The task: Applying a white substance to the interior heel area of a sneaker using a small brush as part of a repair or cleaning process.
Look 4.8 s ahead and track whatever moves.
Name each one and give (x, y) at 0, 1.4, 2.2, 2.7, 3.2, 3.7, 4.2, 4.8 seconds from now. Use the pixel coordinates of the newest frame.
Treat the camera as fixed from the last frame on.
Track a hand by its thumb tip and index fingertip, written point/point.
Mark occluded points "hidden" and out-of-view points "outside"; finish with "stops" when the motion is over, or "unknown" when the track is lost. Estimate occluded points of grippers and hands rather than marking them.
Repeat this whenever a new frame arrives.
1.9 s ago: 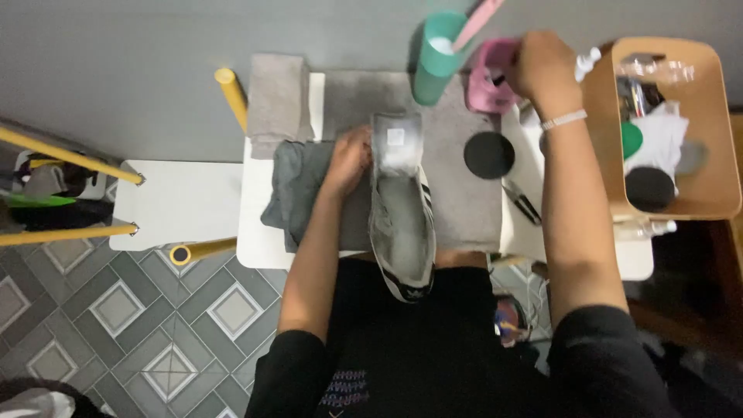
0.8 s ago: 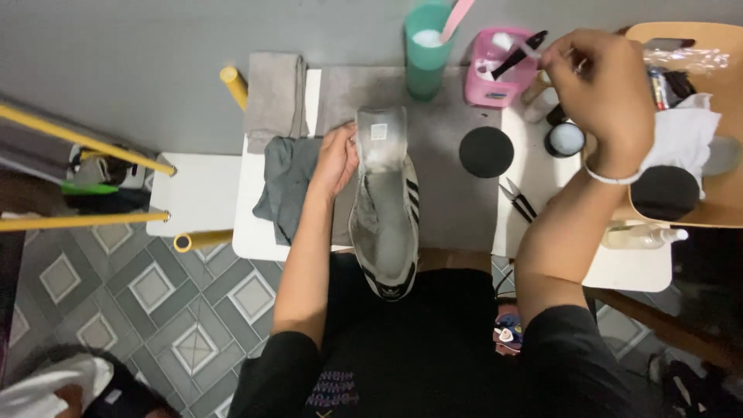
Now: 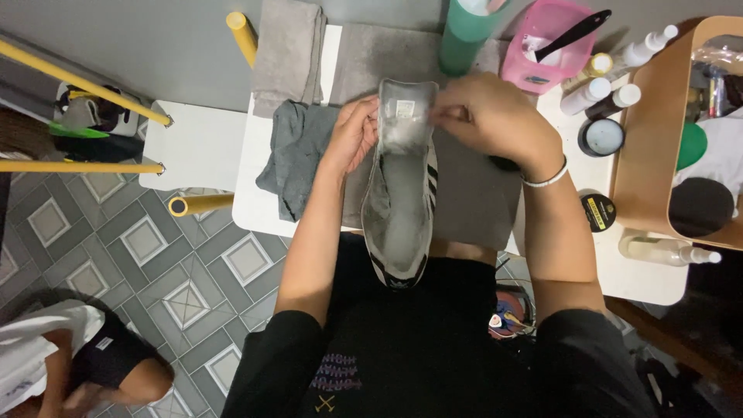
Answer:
small pale toothbrush: (424, 125) (416, 136) (417, 127) (419, 124) (421, 114) (416, 130) (422, 107) (430, 117)
right hand: (431, 118)/(448, 126) (433, 140)/(424, 139) (437, 123)/(434, 127) (440, 119)/(436, 127) (437, 111)/(438, 117) (439, 130)/(437, 135) (442, 110)/(444, 112) (447, 113)/(454, 124)

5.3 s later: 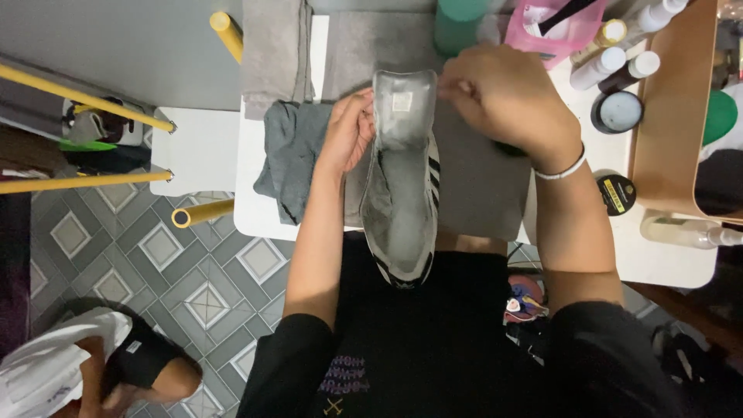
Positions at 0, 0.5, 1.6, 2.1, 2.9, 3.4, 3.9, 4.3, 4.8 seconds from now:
white sneaker with black stripes: (401, 183) (402, 183) (401, 184) (400, 184) (400, 180) (399, 189) (396, 197) (397, 200) (402, 199)
small pale toothbrush: (432, 92) (420, 95) (417, 81) (417, 78) (420, 78) (409, 114) (412, 124) (405, 143) (415, 143)
left hand: (372, 94)/(387, 93) (373, 94)/(388, 81) (373, 95)/(385, 79) (373, 96)/(385, 79) (370, 94)/(384, 81) (367, 102)/(373, 90) (369, 106)/(380, 101) (372, 112)/(379, 95) (376, 113)/(379, 92)
right hand: (446, 90)/(454, 96) (439, 95)/(445, 101) (438, 87)/(445, 89) (441, 79)/(438, 82) (442, 78)/(437, 78) (416, 124)/(415, 128) (414, 141)/(412, 141) (403, 150)/(403, 149) (417, 152)/(419, 154)

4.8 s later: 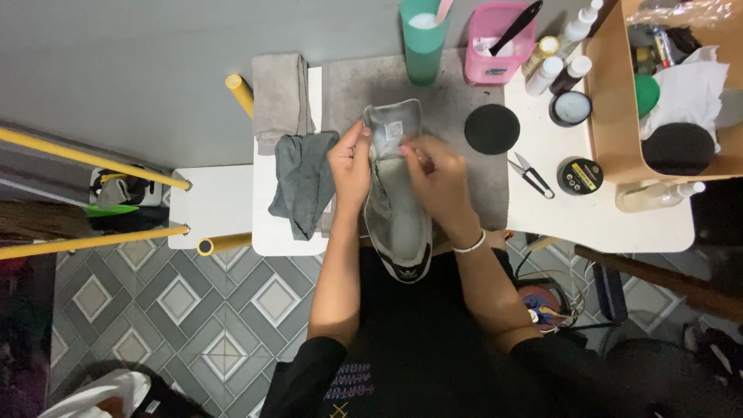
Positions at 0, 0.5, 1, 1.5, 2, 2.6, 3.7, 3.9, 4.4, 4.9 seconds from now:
small pale toothbrush: (401, 142) (400, 143) (403, 145) (411, 140) (422, 137) (399, 151) (417, 136) (419, 140) (414, 135) (420, 143)
right hand: (403, 148)/(405, 150) (400, 150)/(404, 149) (400, 145)/(402, 145) (410, 143)/(409, 144) (416, 140)/(417, 141) (394, 154)/(397, 152) (418, 144)/(418, 142) stops

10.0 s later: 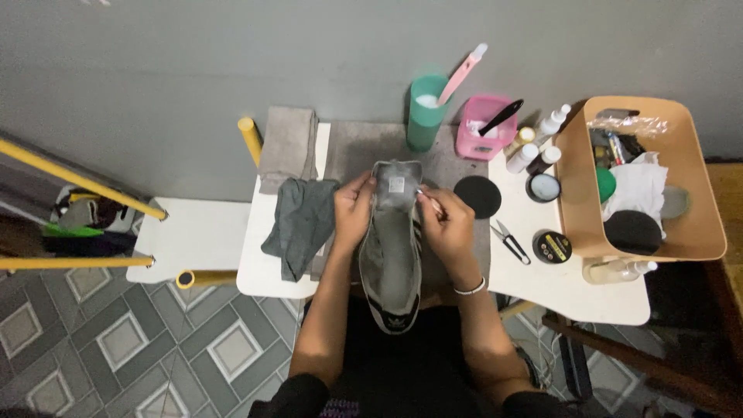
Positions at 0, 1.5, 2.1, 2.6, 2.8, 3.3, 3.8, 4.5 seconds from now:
small pale toothbrush: (419, 192) (412, 203) (421, 199) (422, 200) (417, 201) (412, 206) (418, 206) (417, 212)
right hand: (421, 194)/(420, 195) (412, 211)/(413, 206) (421, 207)/(421, 206) (418, 202)/(418, 202) (416, 206)/(414, 206) (413, 212)/(411, 209) (418, 207)/(416, 206) (416, 217)/(415, 210)

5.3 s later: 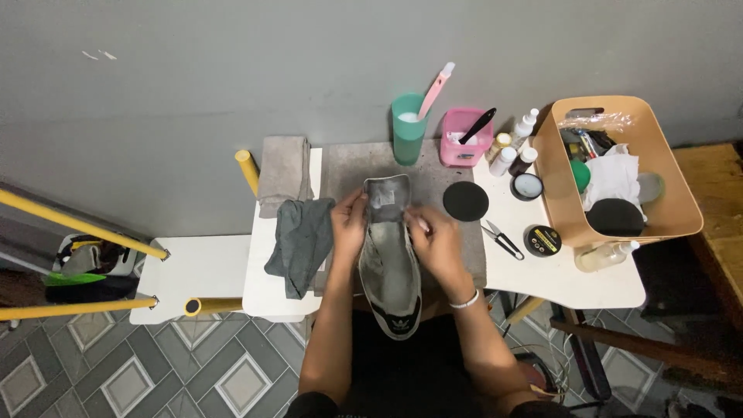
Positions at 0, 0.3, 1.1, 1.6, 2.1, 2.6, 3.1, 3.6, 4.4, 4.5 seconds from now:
left hand: (361, 198)/(368, 191) (360, 197)/(368, 191) (365, 195)/(373, 185) (369, 194)/(377, 185) (373, 192)/(384, 185) (371, 195)/(381, 188) (371, 194)/(380, 186) (365, 194)/(372, 185) (366, 194)/(375, 186) (370, 194)/(379, 187)

